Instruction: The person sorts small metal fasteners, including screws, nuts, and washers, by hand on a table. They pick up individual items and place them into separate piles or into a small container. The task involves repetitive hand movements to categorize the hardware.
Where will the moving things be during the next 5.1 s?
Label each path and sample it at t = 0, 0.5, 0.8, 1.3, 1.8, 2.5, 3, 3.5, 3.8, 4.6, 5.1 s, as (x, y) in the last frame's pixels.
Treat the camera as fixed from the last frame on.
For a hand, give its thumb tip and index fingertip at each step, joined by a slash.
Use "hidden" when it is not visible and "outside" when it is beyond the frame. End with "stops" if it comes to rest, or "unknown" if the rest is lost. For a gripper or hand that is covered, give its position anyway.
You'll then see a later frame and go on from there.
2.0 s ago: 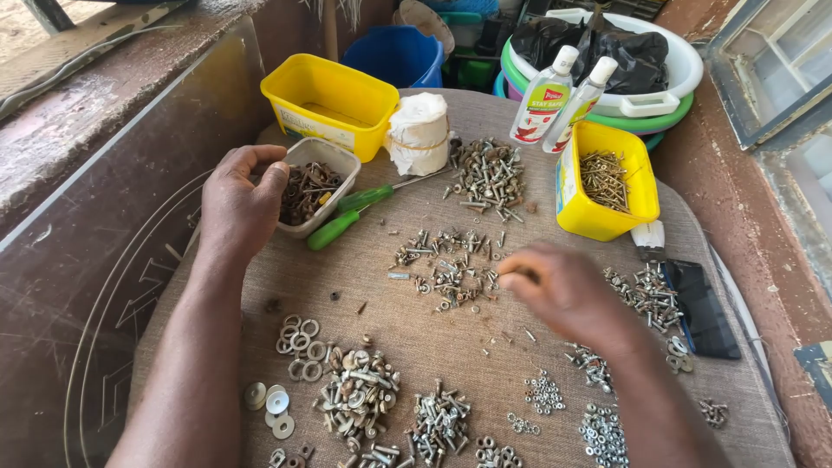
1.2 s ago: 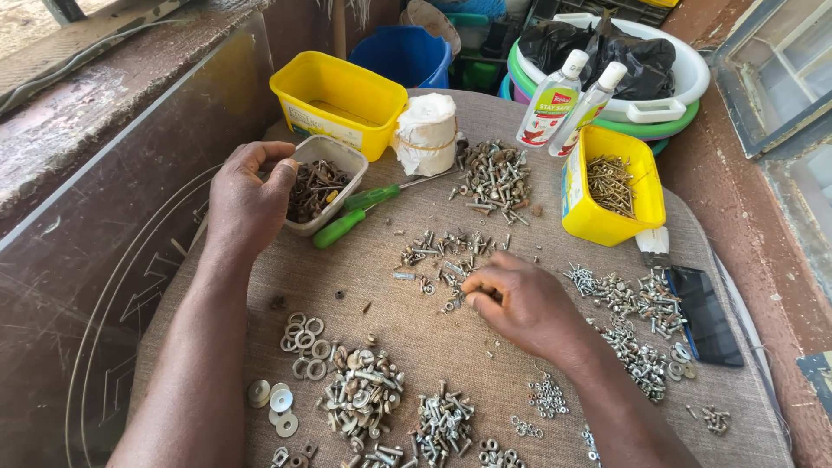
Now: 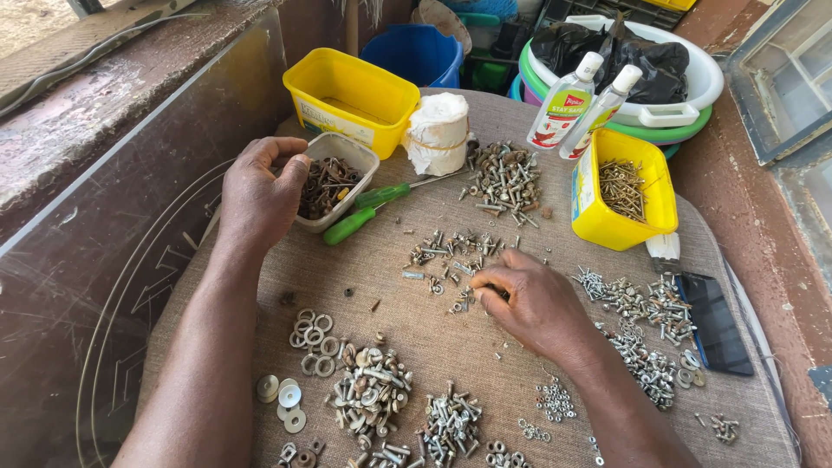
small metal nut: hidden hidden hidden hidden hidden hidden hidden hidden (515, 267) outside hidden
right hand: (482, 289)/(472, 281) (486, 283)/(471, 276) (480, 285)/(468, 270) (503, 277)/(488, 259) (517, 275)/(502, 263) (540, 265)/(519, 236) (578, 254)/(561, 226) (529, 267)/(515, 253) (521, 268)/(514, 263) outside (663, 365)/(637, 353)

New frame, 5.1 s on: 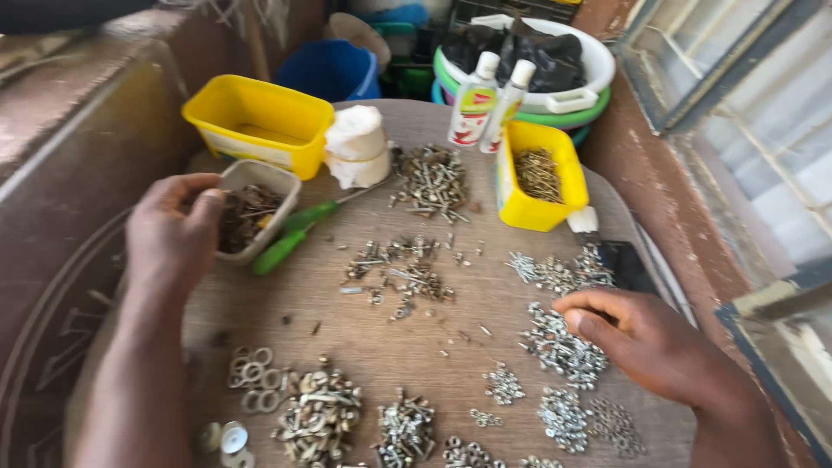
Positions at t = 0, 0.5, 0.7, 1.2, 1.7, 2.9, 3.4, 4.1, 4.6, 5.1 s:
left hand: (216, 195)/(218, 183) (218, 190)/(220, 173) (215, 190)/(219, 175) (214, 189)/(219, 174) (216, 189)/(219, 174) (225, 187)/(232, 175) (223, 186)/(235, 174) (224, 186)/(235, 174) (228, 186)/(236, 173) (233, 183)/(235, 171)
right hand: (568, 320)/(550, 314) (488, 261)/(474, 256) (480, 262)/(462, 251) (449, 260)/(415, 240) (430, 249)/(420, 248) (410, 243)/(410, 255) (406, 243)/(418, 254) (407, 240)/(417, 256) (496, 350)/(503, 360) (464, 310)/(474, 324)

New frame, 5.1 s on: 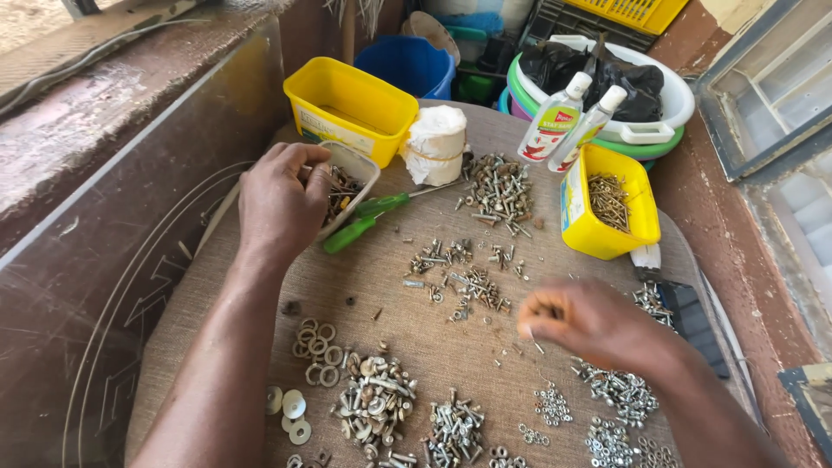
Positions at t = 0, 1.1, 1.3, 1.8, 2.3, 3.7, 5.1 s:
small silver screw: hidden (477, 238) (469, 231) (435, 245) (598, 309) hidden hidden
right hand: (527, 326)/(536, 341) (486, 241)/(476, 239) (477, 235)/(465, 225) (435, 233)/(434, 248) (598, 309)/(597, 317) (480, 251)/(471, 262) (450, 223)/(442, 226)

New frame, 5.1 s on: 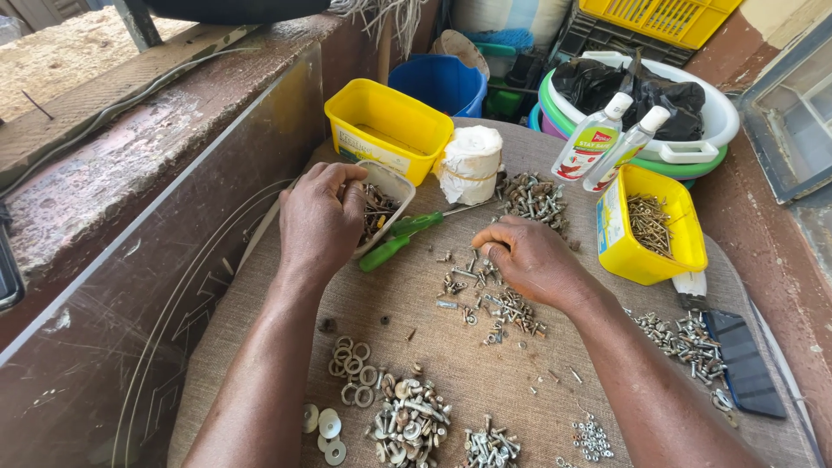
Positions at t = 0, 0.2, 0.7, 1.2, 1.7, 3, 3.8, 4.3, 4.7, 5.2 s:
bunch of small screws: hidden hidden hidden (529, 321) (506, 290) (512, 297) (502, 287) (535, 334) (536, 310) (543, 339)
right hand: (486, 242)/(477, 245) (484, 243)/(474, 246) (496, 249)/(483, 255) (535, 322)/(534, 320) (518, 288)/(508, 291) (518, 297)/(514, 301) (517, 284)/(501, 282) (542, 330)/(534, 331) (542, 306)/(535, 309) (550, 339)/(554, 342)

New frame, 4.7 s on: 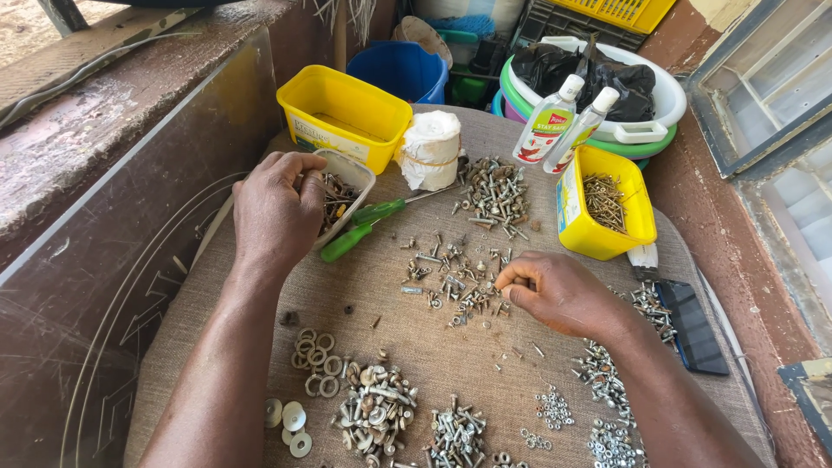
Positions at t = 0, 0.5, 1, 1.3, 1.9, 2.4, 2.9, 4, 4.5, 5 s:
bunch of small screws: (501, 291) (508, 319) (522, 310) (510, 300) (469, 298) (477, 287) (459, 289) (635, 368) (620, 338) (475, 314)
right hand: (506, 287)/(499, 290) (515, 318)/(518, 321) (519, 313)/(519, 313) (515, 303)/(512, 306) (477, 297)/(470, 300) (485, 283)/(479, 286) (466, 285)/(460, 282) (642, 371)/(628, 371) (607, 343)/(598, 340) (480, 310)/(470, 318)

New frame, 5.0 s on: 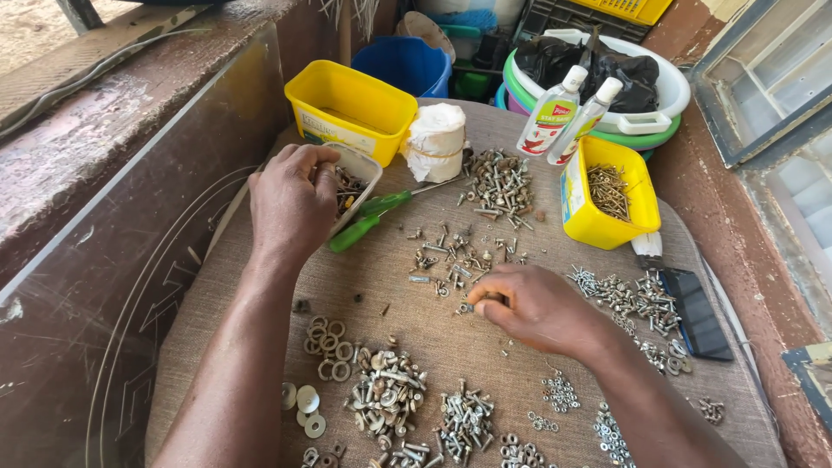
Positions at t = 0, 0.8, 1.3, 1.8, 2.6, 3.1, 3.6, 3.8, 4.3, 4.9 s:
bunch of small screws: (478, 303) (482, 279) (450, 275) (447, 254) (428, 254) (488, 260) (501, 255) (504, 258) (507, 259) (530, 282)
right hand: (483, 298)/(473, 306) (488, 278)/(481, 278) (455, 272)/(446, 273) (456, 257)/(440, 248) (440, 250)/(428, 248) (492, 252)/(484, 250) (508, 255)/(494, 245) (512, 260)/(496, 248) (513, 263)/(496, 250) (525, 294)/(515, 284)

